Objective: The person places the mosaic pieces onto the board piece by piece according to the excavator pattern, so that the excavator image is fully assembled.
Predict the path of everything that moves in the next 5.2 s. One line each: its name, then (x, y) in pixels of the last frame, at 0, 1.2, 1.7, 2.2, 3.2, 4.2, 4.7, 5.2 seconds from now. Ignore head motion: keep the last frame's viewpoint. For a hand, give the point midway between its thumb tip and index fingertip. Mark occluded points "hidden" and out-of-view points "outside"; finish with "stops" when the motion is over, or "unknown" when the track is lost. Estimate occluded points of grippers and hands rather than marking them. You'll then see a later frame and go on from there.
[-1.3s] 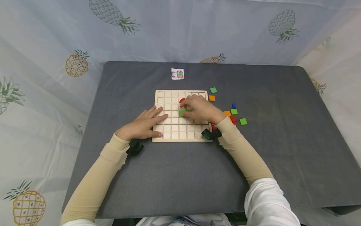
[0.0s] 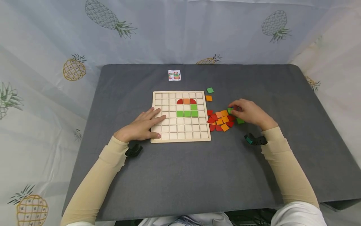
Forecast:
green square tile: (230, 110) (225, 100) (206, 93) (189, 94) (180, 106) stops
right hand: (231, 110) (224, 101) (204, 95) (187, 95) (177, 107) (179, 104) (202, 89) (210, 108)

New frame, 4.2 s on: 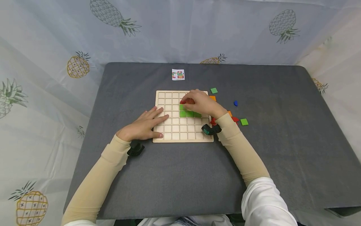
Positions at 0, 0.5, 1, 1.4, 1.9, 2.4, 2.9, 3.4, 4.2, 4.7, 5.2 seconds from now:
red quarter-circle tile: (214, 113) (214, 113) (214, 113) (214, 113) (212, 95) (202, 92) (204, 88) (195, 96) (190, 108) stops
right hand: (183, 104) (206, 90) (214, 108) (213, 115) (206, 98) (200, 93) (201, 89) (195, 96) (190, 106) (190, 107) (209, 89)

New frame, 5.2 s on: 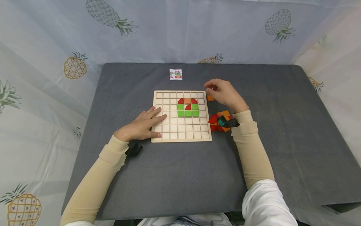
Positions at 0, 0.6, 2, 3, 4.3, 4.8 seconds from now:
small blue tile: (233, 102) (233, 102) (204, 107) hidden (204, 106) (204, 106)
right hand: (206, 88) (234, 99) (204, 104) (201, 106) (215, 99) (223, 112)

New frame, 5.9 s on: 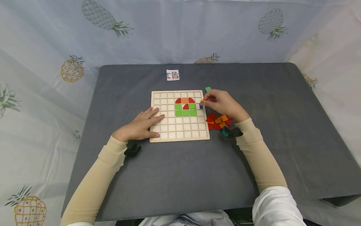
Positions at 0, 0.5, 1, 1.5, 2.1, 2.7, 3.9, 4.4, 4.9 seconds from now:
orange square tile: (202, 102) (200, 111) stops
orange square tile: hidden hidden hidden hidden (223, 111) (220, 105) (197, 113) (194, 118) (194, 119)
right hand: (204, 103) (201, 110) (200, 111) (204, 107) (224, 110) (220, 106) (195, 116) (192, 120) (192, 121)

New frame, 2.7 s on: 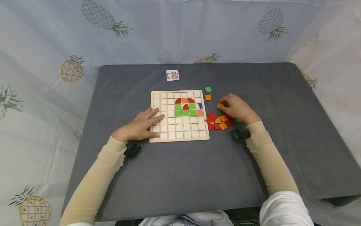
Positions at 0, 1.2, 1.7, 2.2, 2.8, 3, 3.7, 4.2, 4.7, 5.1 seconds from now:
orange square tile: (220, 105) (196, 113) (193, 118) stops
orange square tile: (224, 118) (224, 118) (224, 118) (224, 118) (224, 118) (224, 118) (224, 118) (223, 118) (224, 117) (215, 111)
right hand: (220, 106) (195, 116) (192, 121) (192, 121) (207, 113) (215, 110) (223, 115) (222, 114) (225, 118) (216, 111)

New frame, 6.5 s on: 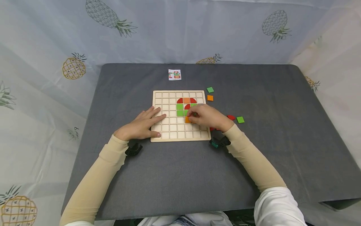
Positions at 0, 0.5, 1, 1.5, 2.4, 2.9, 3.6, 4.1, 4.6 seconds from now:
orange square tile: hidden hidden hidden hidden (220, 121) (220, 114) (222, 103) (201, 118) (197, 125)
right hand: (188, 119) (187, 120) (187, 121) (192, 117) (221, 120) (221, 115) (222, 105) (201, 120) (196, 127)

